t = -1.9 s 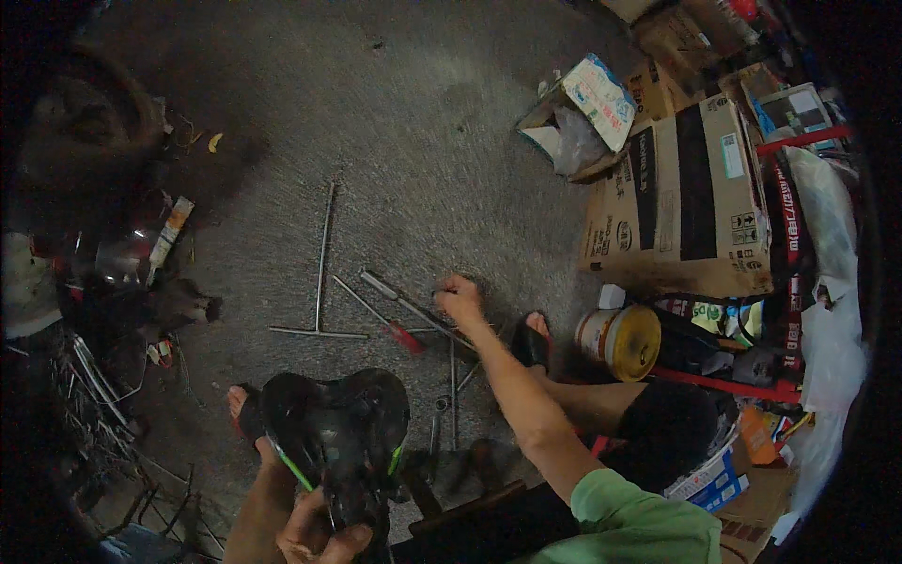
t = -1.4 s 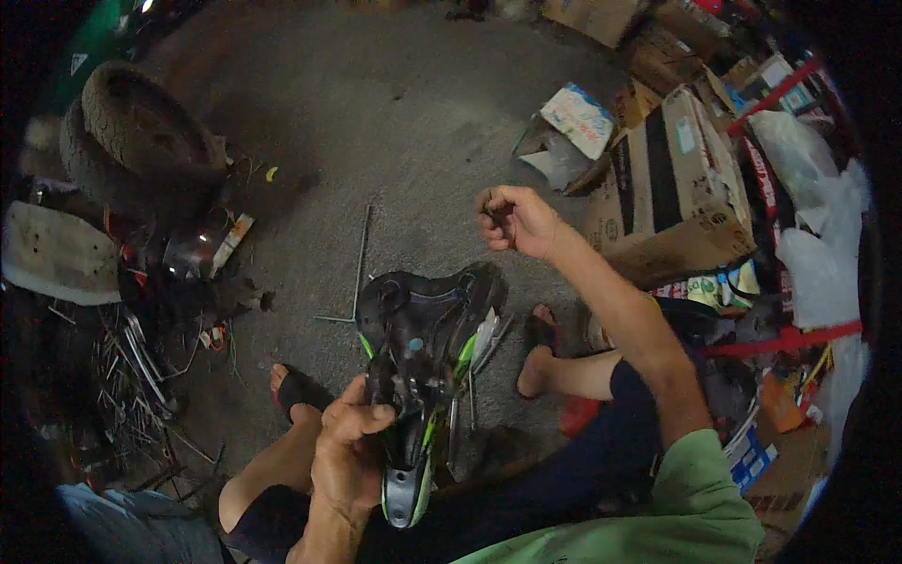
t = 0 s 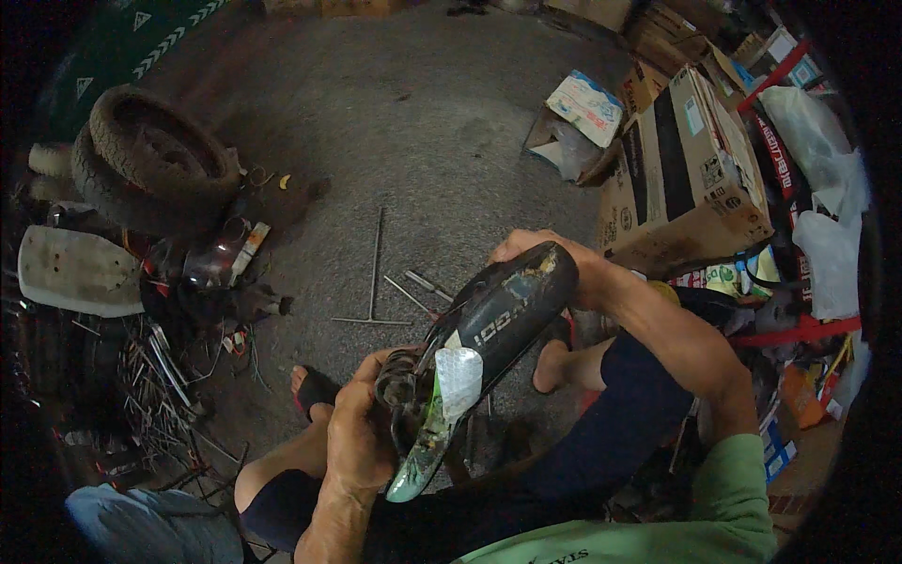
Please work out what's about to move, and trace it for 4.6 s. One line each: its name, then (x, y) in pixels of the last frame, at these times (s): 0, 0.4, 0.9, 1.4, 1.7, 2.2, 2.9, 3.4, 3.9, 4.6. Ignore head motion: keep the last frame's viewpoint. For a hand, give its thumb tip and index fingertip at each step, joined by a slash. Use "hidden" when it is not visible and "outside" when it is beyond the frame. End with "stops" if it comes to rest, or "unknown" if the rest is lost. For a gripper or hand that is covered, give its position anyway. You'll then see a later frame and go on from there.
black and green bicycle saddle: (472, 352) (463, 353) (470, 368) (513, 388) (498, 391) (483, 396) (461, 385) (453, 394) stops
round metal clamp washer: hidden hidden hidden (543, 239) (523, 283) (505, 317) (490, 376) (472, 408) (473, 424) (468, 422)
left hand: (373, 375)/(411, 349) (404, 398)/(396, 338) (414, 432)/(370, 364) (458, 451)/(423, 377) (457, 460)/(432, 391) (459, 462)/(432, 396) (476, 443)/(483, 428) (476, 458)/(496, 445) (476, 461)/(495, 450) (468, 465)/(467, 446)
right hand: (502, 270)/(495, 274) (503, 268)/(489, 271) (498, 265)/(480, 271) (552, 261)/(510, 219) (515, 315)/(497, 261) (511, 351)/(480, 305) (489, 377)/(469, 364) (477, 405)/(470, 389) (472, 423)/(462, 405) (493, 432)/(469, 411)

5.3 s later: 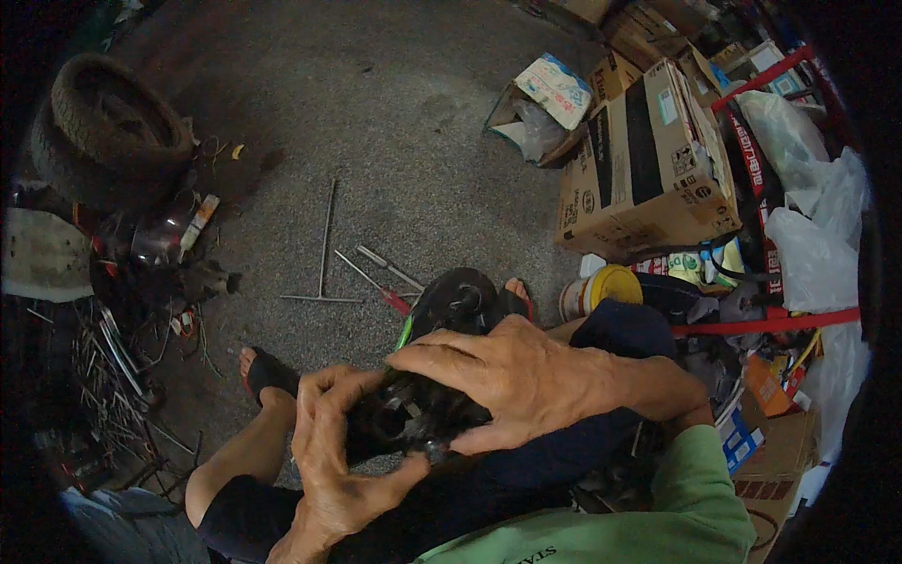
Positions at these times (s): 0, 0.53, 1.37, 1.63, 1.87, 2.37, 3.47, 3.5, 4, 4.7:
black and green bicycle saddle: (420, 384) (415, 391) (400, 392) (414, 383) (413, 372) (376, 290) (379, 262) (377, 264) (387, 283) (401, 292)
round metal clamp washer: (435, 451) (434, 454) hidden hidden hidden (397, 349) (379, 281) (376, 282) (356, 300) hidden
left hand: (418, 449)/(376, 376) (420, 450)/(385, 379) (420, 469)/(395, 388) (408, 465)/(399, 376) (396, 439)/(366, 356) (335, 321)/(387, 291) (406, 317)/(355, 272) (401, 317)/(353, 275) (367, 319)/(344, 284) (412, 337)/(369, 289)
right hand: (458, 442)/(401, 355) (454, 449)/(405, 358) (449, 451)/(406, 365) (446, 453)/(416, 357) (433, 433)/(429, 334) (404, 372)/(440, 257) (375, 304)/(440, 235) (373, 307)/(438, 237) (436, 236)/(430, 244) (429, 282)/(439, 272)

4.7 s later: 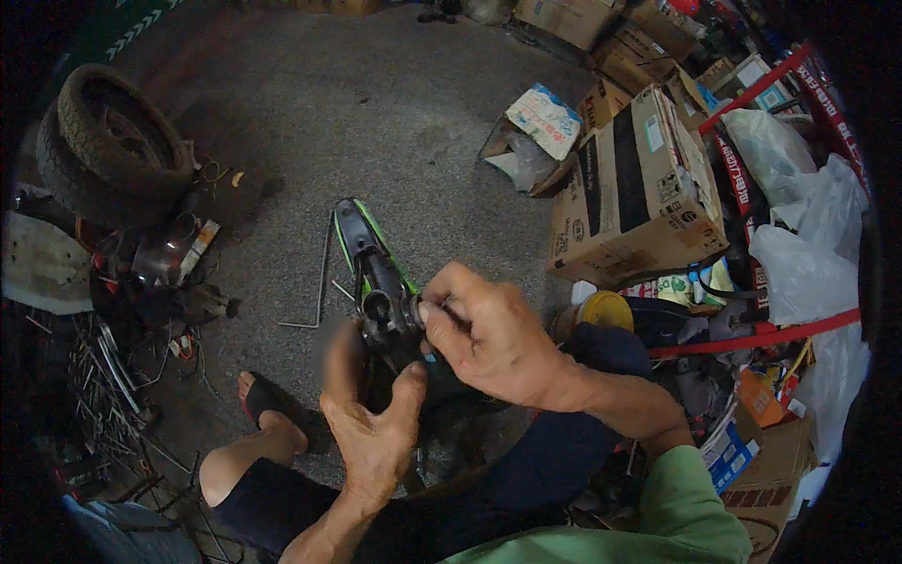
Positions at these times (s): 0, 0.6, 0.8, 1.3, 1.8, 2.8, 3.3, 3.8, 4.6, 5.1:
black and green bicycle saddle: (397, 324) (393, 312) (394, 307) (418, 380) (419, 387) (443, 401) (448, 401) stops
small metal nut: hidden hidden hidden (491, 199) (457, 255) (407, 340) (405, 354) (406, 349) (416, 351) (420, 351)
left hand: (408, 366)/(368, 321) (411, 352)/(351, 315) (400, 351)/(344, 310) (372, 350)/(388, 340) (366, 365)/(370, 345) (406, 370)/(396, 344) (410, 371)/(392, 341) (418, 370)/(396, 339) (417, 371)/(397, 340) (417, 389)/(398, 338)
right hand: (423, 316)/(432, 306) (411, 341)/(427, 327) (407, 341)/(419, 325) (500, 197)/(478, 202) (474, 245)/(432, 235) (424, 340)/(417, 327) (418, 356)/(414, 342) (419, 352)/(421, 343) (435, 360)/(434, 346) (439, 364)/(434, 345)

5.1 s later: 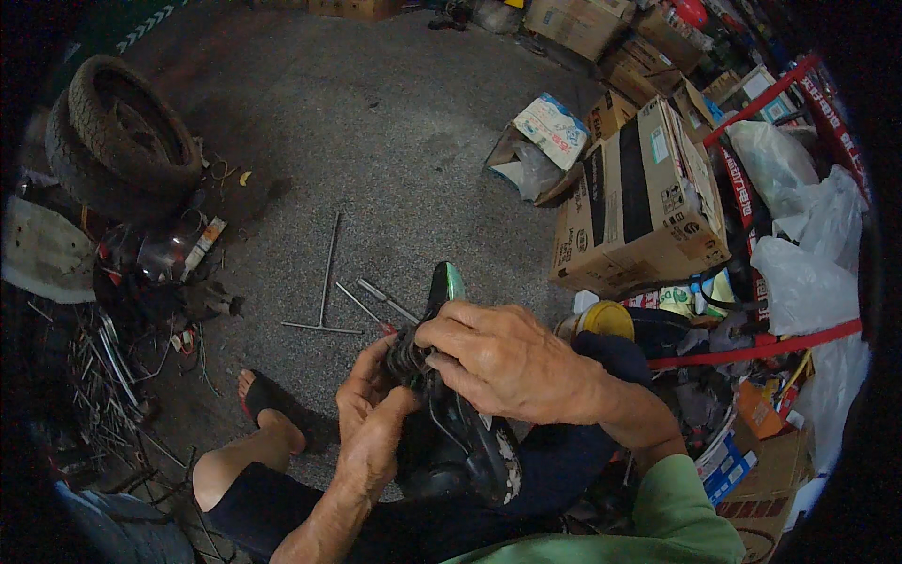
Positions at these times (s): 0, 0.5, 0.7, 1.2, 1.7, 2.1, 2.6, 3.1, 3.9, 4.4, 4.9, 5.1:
black and green bicycle saddle: (454, 402) (449, 397) (448, 397) (455, 406) (452, 414) (452, 416) (452, 421) (451, 419) (453, 430) stops
small metal nut: (424, 352) (420, 355) (418, 351) (419, 351) (415, 364) stops
left hand: (420, 390)/(402, 339) (414, 377)/(389, 335) (414, 377)/(388, 334) (423, 379)/(403, 339) (418, 382)/(401, 347) (415, 384)/(402, 343) (415, 384)/(403, 348) (416, 381)/(402, 343) (429, 389)/(419, 340) (430, 394)/(418, 344) (427, 397)/(419, 350) (426, 396)/(418, 352)
right hand: (442, 365)/(438, 347) (439, 369)/(441, 351) (434, 366)/(436, 350) (442, 365)/(441, 352) (445, 376)/(445, 361) (446, 376)/(446, 361) (437, 376)/(447, 361) (441, 380)/(442, 354) (428, 377)/(444, 354) stops

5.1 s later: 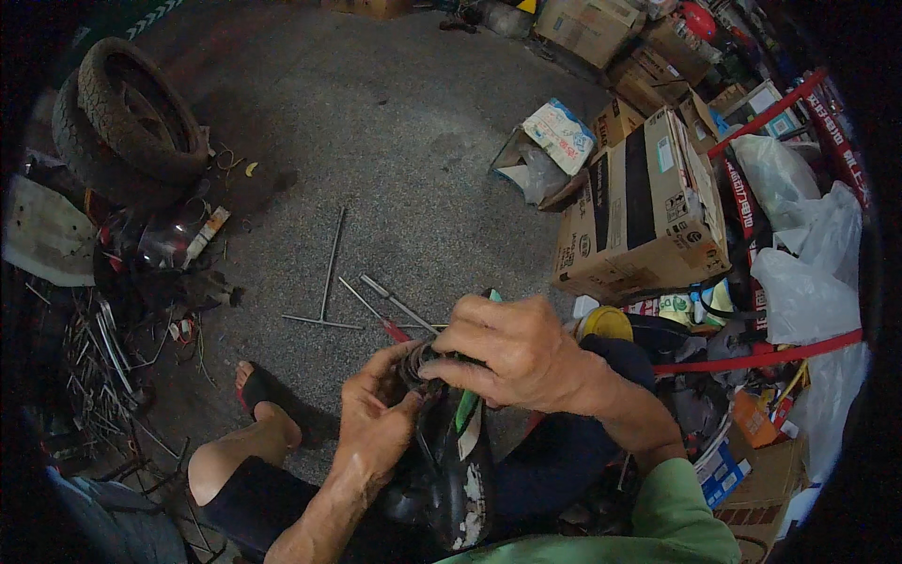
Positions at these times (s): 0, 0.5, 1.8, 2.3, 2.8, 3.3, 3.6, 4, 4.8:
black and green bicycle saddle: (454, 430) (450, 426) (453, 431) (456, 436) (457, 426) (429, 365) (439, 371) (444, 378) (436, 356)
small metal nut: (424, 362) (423, 356) (435, 363) (447, 375) (450, 363) (458, 353) (495, 330) stops
left hand: (431, 391)/(425, 347) (429, 388)/(420, 346) (429, 392)/(431, 351) (438, 402)/(437, 358) (430, 392)/(416, 340) (408, 379)/(362, 314) (428, 395)/(384, 328) (413, 401)/(402, 350) (442, 406)/(394, 341)
right hand: (439, 373)/(450, 350) (437, 369)/(447, 350) (461, 381)/(436, 343) (465, 399)/(431, 361) (476, 369)/(442, 331) (456, 311)/(427, 325) (462, 302)/(422, 322) (469, 306)/(429, 327) (462, 307)/(431, 314)

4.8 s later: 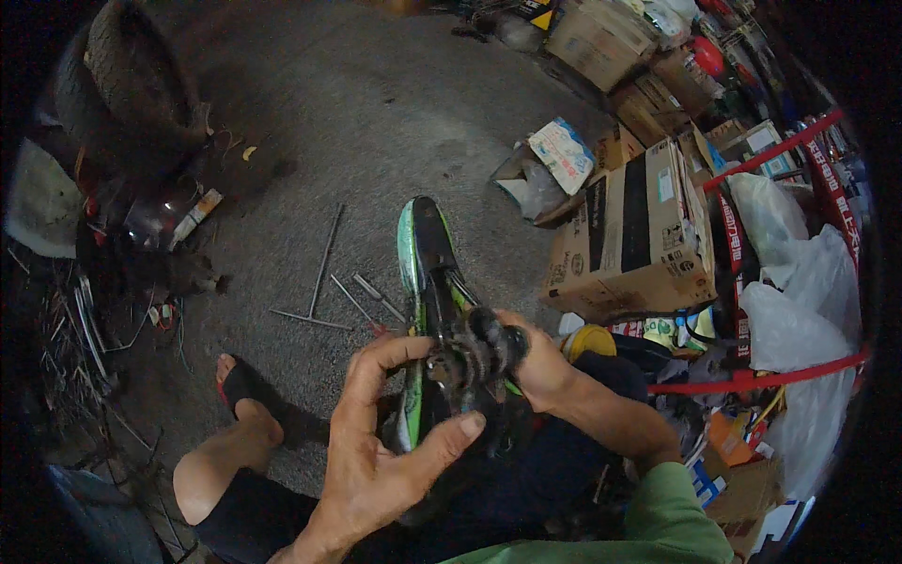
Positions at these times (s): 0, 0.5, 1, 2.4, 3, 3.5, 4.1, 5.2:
black and green bicycle saddle: (454, 367) (460, 354) (465, 351) (452, 355) (441, 387) (418, 378) (402, 389) (315, 466)
small metal nut: (519, 341) (506, 360) (517, 355) hidden (443, 411) (453, 405) hidden hidden
left hand: (469, 418)/(420, 351) (470, 405)/(430, 349) (421, 382)/(414, 345) (481, 409)/(393, 320) (475, 423)/(368, 302) (462, 427)/(366, 319) (437, 422)/(348, 322) (229, 408)/(246, 375)
right hand: (477, 318)/(443, 324) (484, 309)/(450, 345) (489, 311)/(448, 330) (473, 301)/(435, 325) (469, 350)/(466, 358) (461, 419)/(462, 393) (442, 417)/(447, 392) (438, 364)/(443, 350)

